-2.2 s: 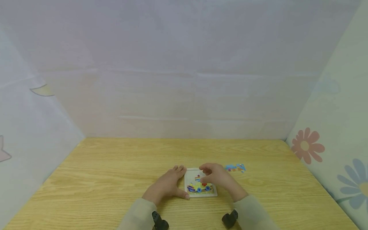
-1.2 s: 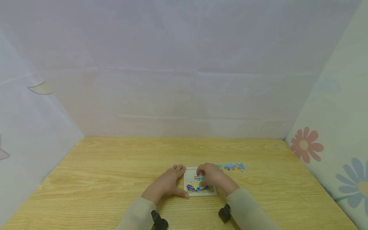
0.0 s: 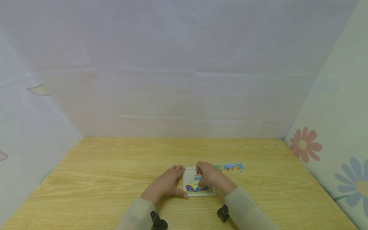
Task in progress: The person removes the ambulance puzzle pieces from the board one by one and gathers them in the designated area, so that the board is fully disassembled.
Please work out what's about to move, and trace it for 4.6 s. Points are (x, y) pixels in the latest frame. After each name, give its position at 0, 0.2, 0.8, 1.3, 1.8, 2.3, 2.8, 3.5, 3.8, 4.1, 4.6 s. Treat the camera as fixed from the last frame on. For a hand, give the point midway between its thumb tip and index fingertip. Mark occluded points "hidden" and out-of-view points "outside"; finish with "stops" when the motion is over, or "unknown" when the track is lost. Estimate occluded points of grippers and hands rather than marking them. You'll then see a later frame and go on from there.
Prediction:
yellow puzzle piece with ambulance window and roof light: (198, 180) (198, 180) (198, 179) (199, 178) (204, 175) (211, 172) (217, 171) (228, 174) (231, 177) stops
right hand: (193, 181) (193, 180) (194, 178) (195, 174) (200, 169) (206, 166) (213, 165) (224, 169) (227, 171) (228, 173) (228, 174)

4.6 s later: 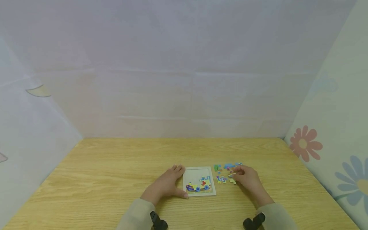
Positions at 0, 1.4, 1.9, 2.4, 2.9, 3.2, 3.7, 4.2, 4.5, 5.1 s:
right hand: (228, 174) (218, 160) (205, 167) (199, 176) (198, 181) (198, 182) (199, 182) (199, 182) (199, 181) (199, 177)

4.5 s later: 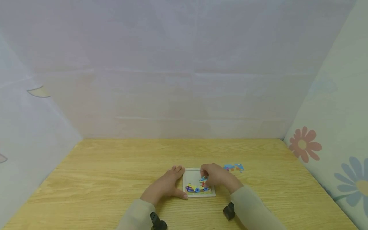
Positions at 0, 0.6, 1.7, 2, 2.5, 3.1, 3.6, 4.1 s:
puzzle piece with blue windows and red cross: (204, 181) (205, 181) (220, 174) (228, 174) (236, 175) (242, 177) (243, 177) hidden
right hand: (199, 182) (199, 177) (216, 168) (222, 168) (232, 169) (236, 172) (237, 172) unknown

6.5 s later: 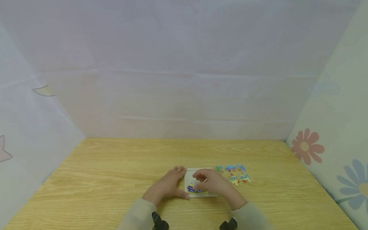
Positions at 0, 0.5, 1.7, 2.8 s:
right hand: (189, 182) (187, 189) (187, 190) (186, 185)

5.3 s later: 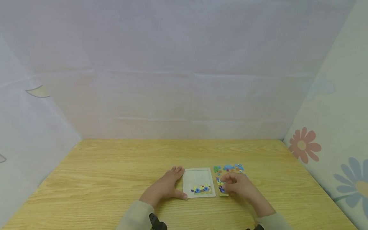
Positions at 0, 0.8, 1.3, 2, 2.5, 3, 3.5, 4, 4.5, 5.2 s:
right hand: (217, 185) (218, 181) (215, 170) (203, 173) (194, 180) (190, 188) (192, 192) stops

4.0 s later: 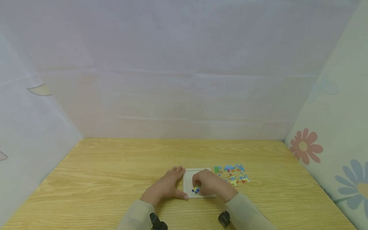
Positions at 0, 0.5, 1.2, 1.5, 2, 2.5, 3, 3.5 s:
yellow puzzle piece with blue wheel and purple tab: (197, 190) (197, 190) (198, 190) (198, 189) (200, 187) (207, 184) (219, 185) (231, 189)
right hand: (193, 191) (193, 191) (194, 190) (194, 189) (194, 182) (200, 178) (212, 180) (223, 183)

